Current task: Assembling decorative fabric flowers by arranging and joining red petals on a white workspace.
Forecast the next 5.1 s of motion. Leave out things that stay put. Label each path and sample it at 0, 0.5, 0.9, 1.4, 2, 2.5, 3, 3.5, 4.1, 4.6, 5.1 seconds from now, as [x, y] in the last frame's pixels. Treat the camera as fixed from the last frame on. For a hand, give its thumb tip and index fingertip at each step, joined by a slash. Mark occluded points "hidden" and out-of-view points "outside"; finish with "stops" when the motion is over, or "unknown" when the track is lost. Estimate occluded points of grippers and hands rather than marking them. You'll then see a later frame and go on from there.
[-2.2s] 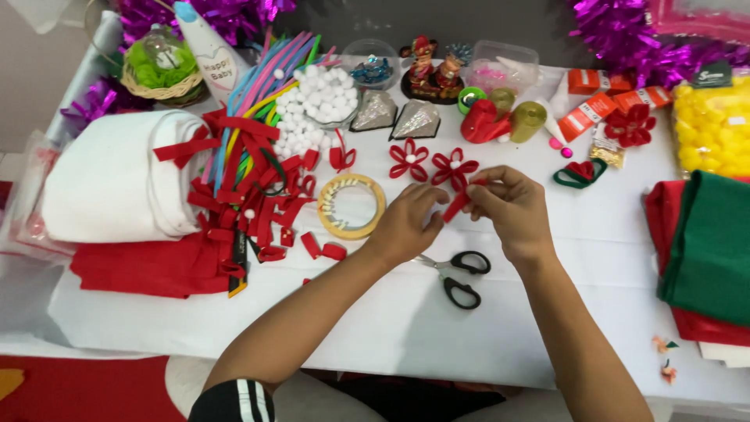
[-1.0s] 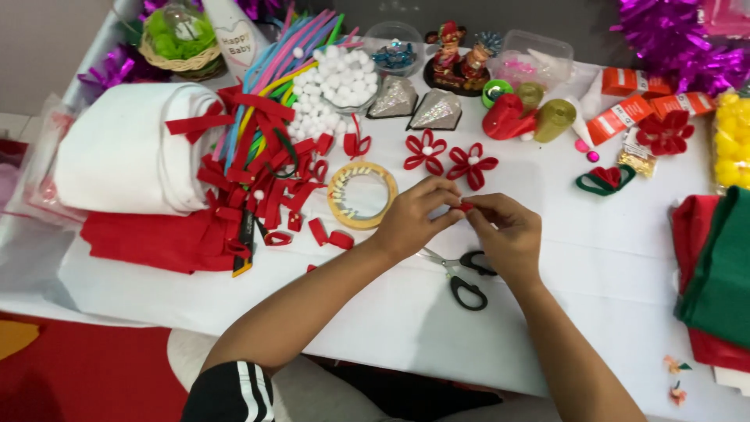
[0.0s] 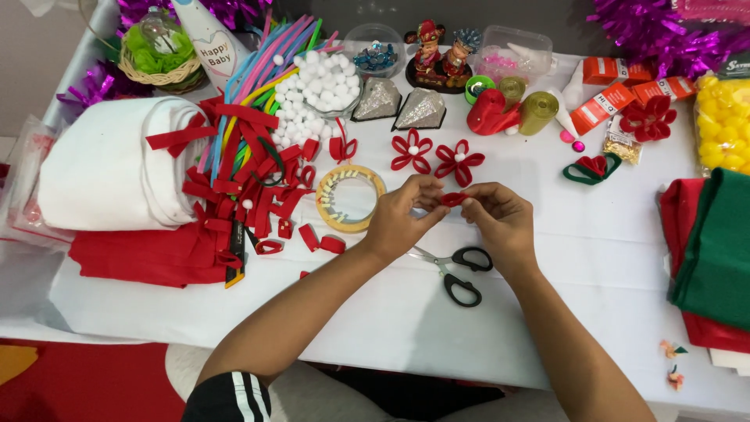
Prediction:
red felt strip petal: [452, 199] [451, 203] [452, 205] [449, 204] [450, 216] [450, 218] [450, 218] [447, 217] [446, 204] [452, 202] [452, 202]
left hand: [445, 207]/[439, 185] [446, 207]/[440, 186] [442, 207]/[441, 191] [445, 204]/[442, 188] [455, 219]/[458, 199] [452, 223]/[459, 205] [452, 223]/[459, 204] [452, 219]/[456, 205] [445, 208]/[446, 187] stops
right hand: [464, 201]/[463, 194] [455, 206]/[460, 202] [453, 206]/[458, 204] [448, 210]/[454, 202] [470, 188]/[464, 189] [347, 214]/[351, 217] [350, 215]/[356, 220] [340, 214]/[344, 215] [481, 200]/[480, 188] [461, 209]/[471, 190] [458, 206]/[469, 192]

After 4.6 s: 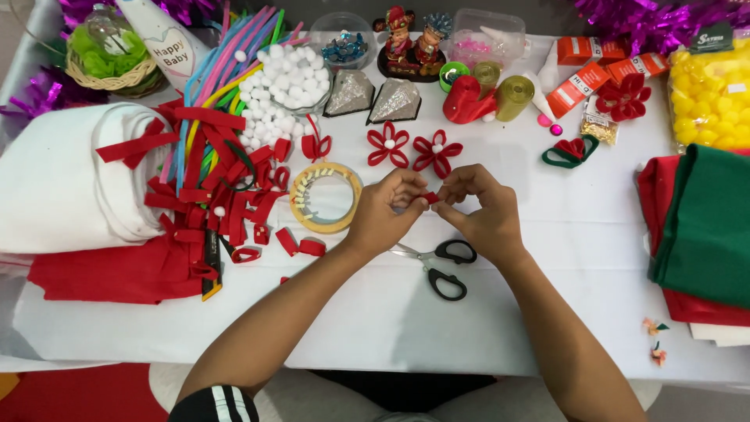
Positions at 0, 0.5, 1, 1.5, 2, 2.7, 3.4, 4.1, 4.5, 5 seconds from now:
right hand: [439, 205]/[447, 185] [435, 202]/[444, 188] [439, 197]/[448, 184] [441, 197]/[455, 179] [452, 193]/[445, 186] [438, 201]/[448, 188] [441, 199]/[458, 180] [437, 201]/[455, 181] [447, 200]/[450, 179] [441, 204]/[436, 205]

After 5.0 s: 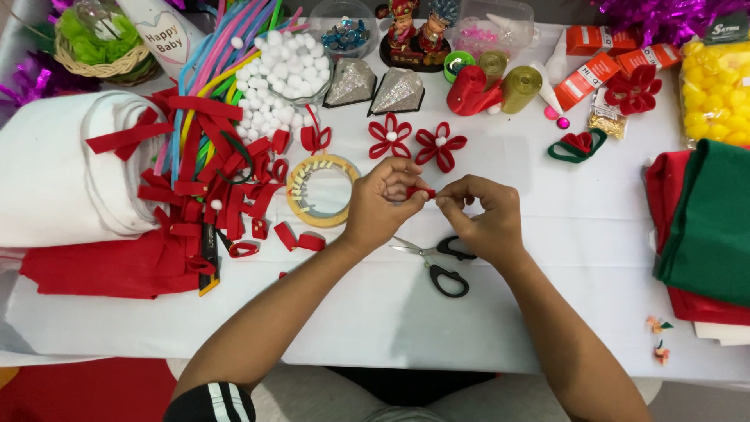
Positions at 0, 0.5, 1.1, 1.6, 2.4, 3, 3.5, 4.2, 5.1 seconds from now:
left hand: [423, 193]/[420, 172] [427, 195]/[422, 174] [435, 204]/[425, 175] [433, 199]/[428, 174] [431, 198]/[423, 169] [430, 200]/[425, 173] [428, 197]/[432, 180] [426, 198]/[432, 184] [432, 202]/[431, 181]

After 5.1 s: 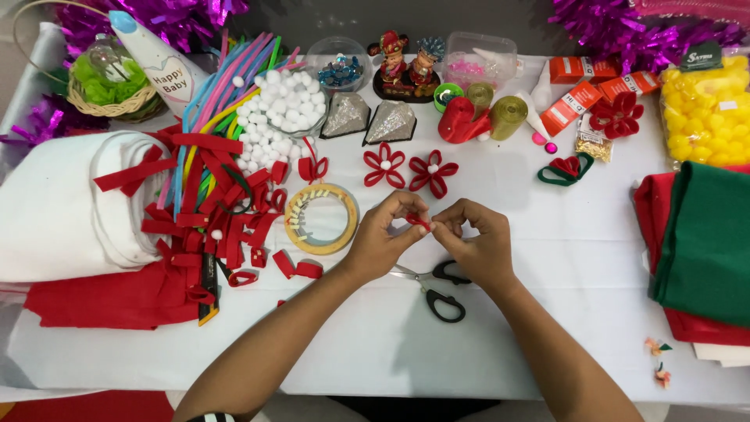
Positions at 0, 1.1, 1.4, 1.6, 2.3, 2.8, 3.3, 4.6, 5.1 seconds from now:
left hand: [428, 227]/[426, 207] [427, 223]/[413, 203] [424, 220]/[411, 205] [423, 220]/[410, 207] [428, 224]/[419, 199] [427, 224]/[423, 204] [422, 218]/[423, 205] [421, 218]/[416, 203] [412, 217]/[411, 201]

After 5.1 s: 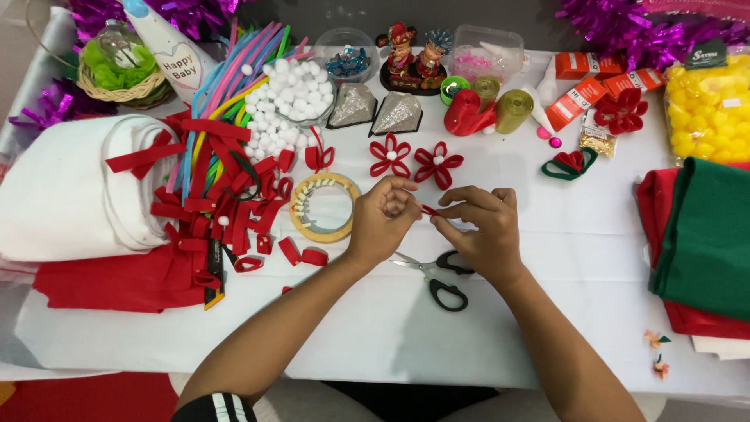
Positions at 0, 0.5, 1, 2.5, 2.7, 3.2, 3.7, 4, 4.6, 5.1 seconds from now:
red felt strip petal: [430, 211] [432, 210] [431, 211] [475, 162] stops
red felt loop petal: [289, 251] [289, 251] [289, 251] [289, 251] [289, 251] [289, 251] [289, 251] [286, 260] [444, 183] [493, 175]
left hand: [417, 205]/[417, 189] [412, 206]/[416, 189] [412, 213]/[430, 205] [411, 212]/[422, 196] stops
right hand: [435, 208]/[441, 219] [444, 220]/[449, 207] [441, 220]/[439, 214] [479, 171]/[491, 176] [479, 171]/[492, 173] [490, 163]/[493, 167] [307, 238]/[296, 237] [296, 249]/[290, 246] [437, 193]/[444, 179] [508, 174]/[508, 162]

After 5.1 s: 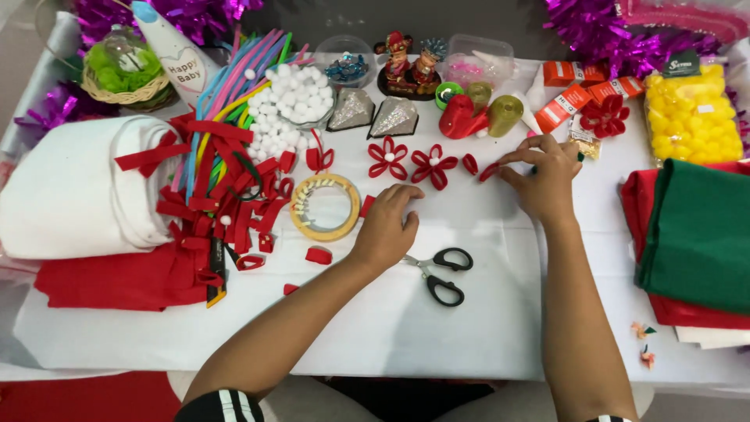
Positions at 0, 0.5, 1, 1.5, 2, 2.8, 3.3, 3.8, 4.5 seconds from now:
red felt loop petal: [487, 172] [485, 174] [457, 213] [439, 222] [433, 210] [424, 201] stops
left hand: [412, 214]/[422, 197] [410, 213]/[421, 197] [428, 216]/[441, 197] [441, 224]/[440, 199] [435, 210]/[436, 203] [421, 201]/[425, 199] stops
right hand: [502, 172]/[501, 161] [493, 178]/[490, 171] [461, 216]/[459, 211] [439, 220]/[438, 213] [444, 207]/[444, 207] [447, 219]/[453, 222] [413, 285]/[429, 279] [412, 267]/[423, 270] [401, 269]/[417, 274]

